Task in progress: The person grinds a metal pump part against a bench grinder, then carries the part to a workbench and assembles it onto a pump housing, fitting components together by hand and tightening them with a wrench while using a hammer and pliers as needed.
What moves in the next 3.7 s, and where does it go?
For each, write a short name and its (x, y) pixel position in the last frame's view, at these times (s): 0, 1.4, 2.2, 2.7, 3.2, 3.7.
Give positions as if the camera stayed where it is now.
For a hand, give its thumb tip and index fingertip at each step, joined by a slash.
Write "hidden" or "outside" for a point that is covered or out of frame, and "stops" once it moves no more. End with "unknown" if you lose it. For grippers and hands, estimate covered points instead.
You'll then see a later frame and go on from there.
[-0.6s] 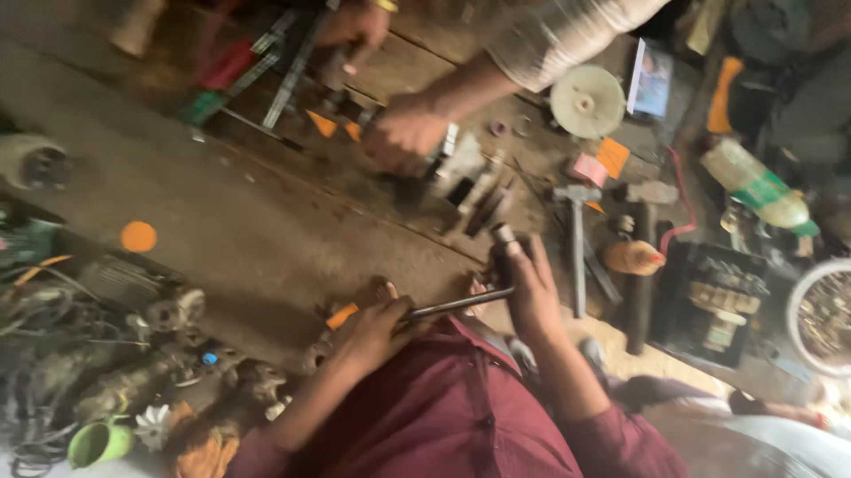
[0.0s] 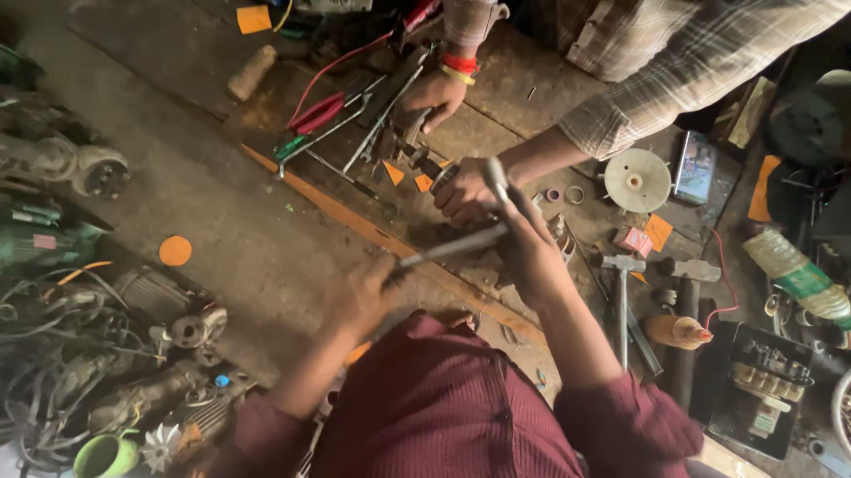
L-shaped metal socket wrench: (468, 242) (331, 84) stops
pump rotor assembly with housing: (503, 216) (491, 238) (493, 236) (495, 237) (524, 253) (454, 227)
left hand: (405, 278)/(393, 262) (428, 163)/(429, 176) (425, 156)/(427, 171) (425, 157)/(424, 174) (494, 170)/(488, 182) (482, 211)/(482, 195)
right hand: (510, 208)/(499, 183) (487, 287)/(524, 268) (515, 281)/(555, 252) (504, 292)/(560, 249) (509, 312)/(598, 284) (444, 262)/(476, 228)

